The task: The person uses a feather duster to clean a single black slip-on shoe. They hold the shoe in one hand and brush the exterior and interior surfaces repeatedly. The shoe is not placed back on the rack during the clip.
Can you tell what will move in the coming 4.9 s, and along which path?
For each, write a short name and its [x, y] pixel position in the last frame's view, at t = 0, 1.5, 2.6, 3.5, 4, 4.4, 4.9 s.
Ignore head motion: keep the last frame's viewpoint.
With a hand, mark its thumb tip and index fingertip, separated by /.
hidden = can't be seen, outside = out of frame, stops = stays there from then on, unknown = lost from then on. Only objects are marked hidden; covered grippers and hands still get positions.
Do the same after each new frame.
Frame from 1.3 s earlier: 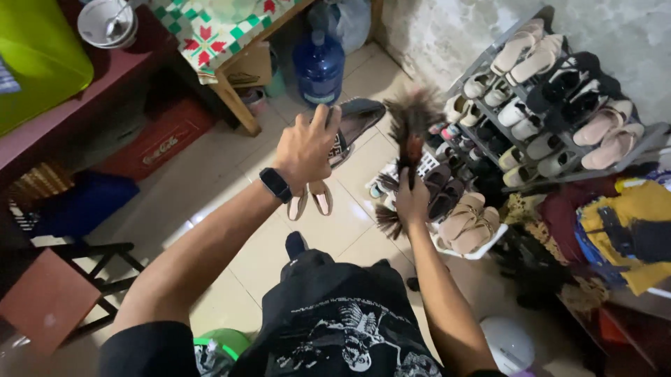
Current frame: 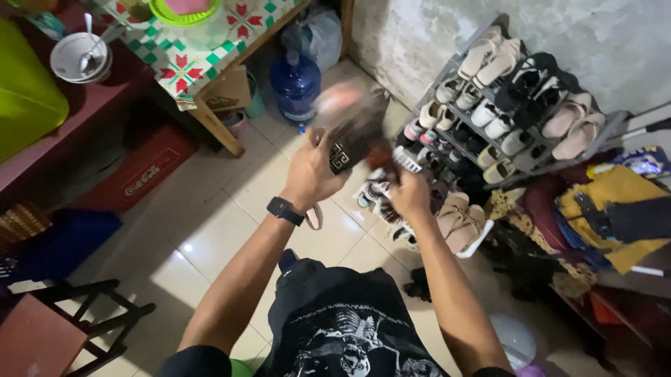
feather duster: [369, 141] [397, 150] [374, 172] [404, 164] [385, 152] [395, 160] [405, 160]
black slip-on shoe: [351, 141] [367, 168] [332, 166] [344, 149] [365, 135] [374, 144] [375, 145]
dark brown sandal: [428, 194] [428, 194] [428, 194] [412, 176] [405, 167] [408, 172] [414, 170]
left hand: [348, 168]/[334, 122] [340, 192]/[348, 154] [333, 190]/[317, 163] [334, 180]/[327, 164] [350, 163]/[349, 151] [359, 167]/[357, 154] [358, 169]/[356, 155]
right hand: [388, 169]/[389, 165] [411, 187]/[430, 200] [347, 209]/[352, 204] [383, 181]/[393, 186] [380, 178]/[389, 176] [384, 180]/[392, 180] [390, 175]/[400, 171]

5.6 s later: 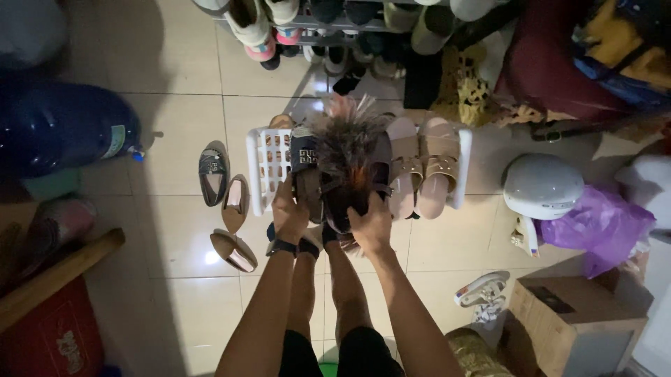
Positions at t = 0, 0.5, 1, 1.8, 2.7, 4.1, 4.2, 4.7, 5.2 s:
feather duster: [352, 157] [358, 153] [396, 149] [342, 158] [416, 168] [408, 168] [420, 169] [408, 169] [397, 163]
dark brown sandal: [335, 197] [333, 184] [337, 175] [319, 194] [338, 173] [334, 181] [334, 181] [334, 174] [333, 170]
dark brown sandal: [379, 171] [374, 175] [372, 172] [357, 176] [362, 171] [358, 175] [359, 175] [359, 171] [358, 168]
left hand: [299, 197]/[291, 171] [304, 192]/[294, 172] [325, 200]/[316, 175] [307, 201]/[302, 184] [334, 211]/[318, 179] [306, 211]/[288, 189] [311, 207]/[288, 186] [332, 207]/[327, 196] [330, 203]/[322, 191]
right hand: [354, 208]/[363, 196] [349, 204]/[358, 195] [363, 192]/[372, 177] [346, 204]/[354, 194] [371, 206]/[383, 192] [370, 211]/[381, 195] [371, 207]/[380, 194] [368, 209]/[380, 197] [363, 206]/[374, 191]

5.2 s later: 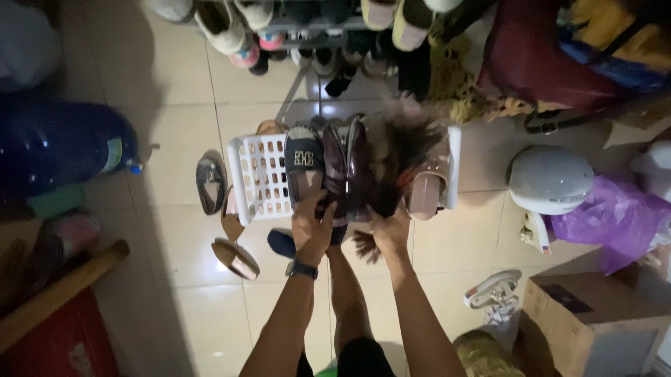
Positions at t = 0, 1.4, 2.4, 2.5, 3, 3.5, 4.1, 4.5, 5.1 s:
feather duster: [401, 159] [414, 159] [483, 157] [502, 166] [507, 164] [503, 169] [502, 167] [504, 180] [388, 160]
dark brown sandal: [359, 168] [363, 152] stops
beige studded sandal: hidden hidden [407, 152] [404, 156] [405, 174] [401, 177] [394, 166] [397, 161] [395, 204]
beige studded sandal: [430, 183] [430, 183] [463, 161] [460, 163] [454, 182] [448, 183] [441, 176] [437, 172] [444, 172]
left hand: [333, 204]/[325, 192] [299, 211]/[291, 199] [383, 182]/[389, 158] [378, 185]/[382, 164] [392, 193]/[375, 167] [381, 188]/[381, 147] [386, 178]/[383, 145] [404, 179]/[384, 140] [400, 190]/[393, 169]
right hand: [368, 204]/[379, 189] [386, 199]/[403, 185] [425, 190]/[438, 178] [435, 194]/[454, 185] [446, 192]/[457, 180] [436, 191]/[447, 179] [442, 195]/[448, 191] [426, 202]/[435, 198] [415, 205]/[422, 184]

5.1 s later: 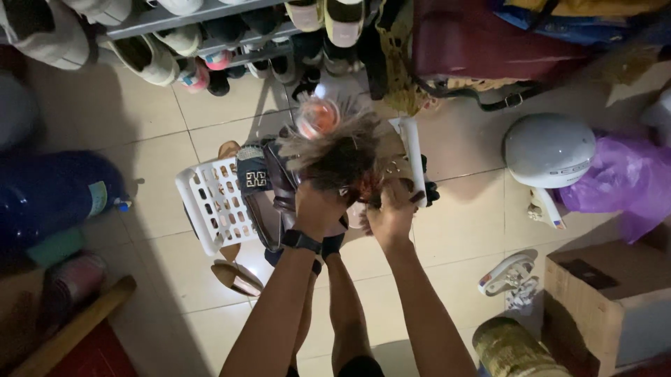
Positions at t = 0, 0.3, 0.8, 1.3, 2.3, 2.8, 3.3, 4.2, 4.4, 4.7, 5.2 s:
feather duster: [344, 159] [348, 149] [327, 167] [305, 152] [243, 259] [219, 263] [201, 255] [199, 266] [192, 342] outside outside
black slip-on shoe: [259, 192] [259, 192] [267, 185] [296, 181] [361, 104] stops
black slip-on shoe: [191, 220] [191, 220] [191, 220] [191, 220] [191, 220] [191, 220] [182, 223] [180, 366] outside outside outside
beige studded sandal: [354, 204] [356, 201] [428, 306] stops
beige studded sandal: [394, 165] [397, 161] [429, 160] stops
left hand: [358, 188]/[347, 168] [348, 188]/[345, 172] [264, 206]/[240, 195] [289, 214]/[264, 188] [232, 290]/[218, 280] [213, 330]/[195, 326] [220, 325]/[214, 320] [176, 373]/[202, 335] outside/[202, 368] outside outside
right hand: [380, 200]/[381, 179] [375, 195]/[383, 180] [325, 216]/[341, 194] [308, 208]/[324, 187] [280, 265]/[274, 256] [254, 255]/[248, 249] [227, 252]/[220, 244] [254, 323]/[250, 312] outside outside outside

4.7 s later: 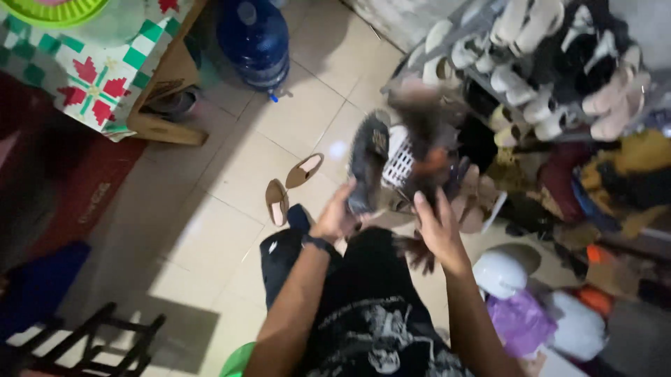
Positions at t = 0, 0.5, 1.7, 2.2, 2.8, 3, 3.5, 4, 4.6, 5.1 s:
feather duster: [425, 147] [414, 142] [437, 137] [387, 149] [438, 153] [426, 155] [420, 163] [414, 168] [381, 242] [416, 214]
black slip-on shoe: [368, 162] [371, 184] [377, 189] [369, 197] [394, 200] [393, 206] [393, 217] [373, 215] [375, 260] [381, 286]
left hand: [352, 180]/[365, 177] [359, 199]/[367, 191] [357, 204]/[366, 189] [351, 201]/[366, 190] [370, 208]/[385, 205] [374, 211]/[384, 206] [375, 215]/[385, 212] [359, 223]/[361, 206] [345, 267]/[346, 243] [360, 307]/[354, 272]
right hand: [417, 199]/[420, 185] [423, 189]/[428, 198] [435, 183]/[433, 190] [408, 210]/[410, 204] [442, 194]/[445, 197] [440, 210]/[440, 212] [434, 202]/[440, 206] [424, 220]/[428, 224] [421, 274]/[423, 268] [430, 266]/[431, 266]

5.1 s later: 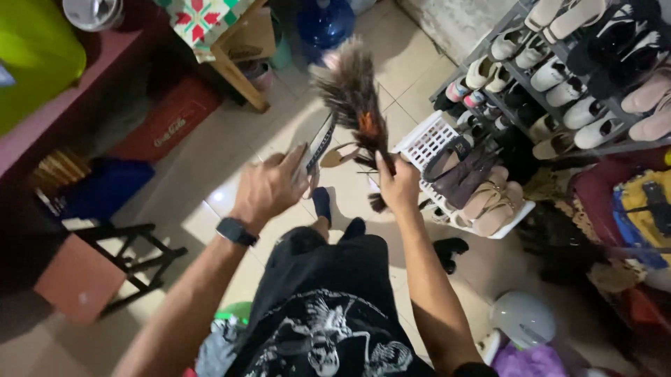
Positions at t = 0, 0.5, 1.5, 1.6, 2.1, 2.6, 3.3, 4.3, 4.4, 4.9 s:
feather duster: [360, 110] [343, 124] [346, 108] [291, 109] [252, 117] [240, 96] [268, 101] [291, 97] [247, 80] [272, 87]
black slip-on shoe: [318, 145] [301, 133] [293, 131] [279, 142] [203, 84] [207, 74] [212, 58] [200, 98] [209, 97] [226, 111]
left hand: [303, 174]/[300, 147] [307, 161]/[291, 146] [275, 147]/[277, 120] [268, 142]/[268, 115] [262, 141]/[253, 113] [270, 140]/[256, 113] [273, 135]/[258, 100] [227, 128]/[207, 106] [241, 136]/[223, 110] [236, 128]/[244, 116]
right hand: [374, 158]/[378, 165] [373, 170]/[378, 170] [338, 157]/[338, 171] [308, 168]/[315, 173] [284, 161]/[297, 166] [285, 146]/[294, 149] [296, 157]/[304, 161] [302, 151]/[310, 160] [274, 142]/[284, 148] [292, 147]/[296, 155]

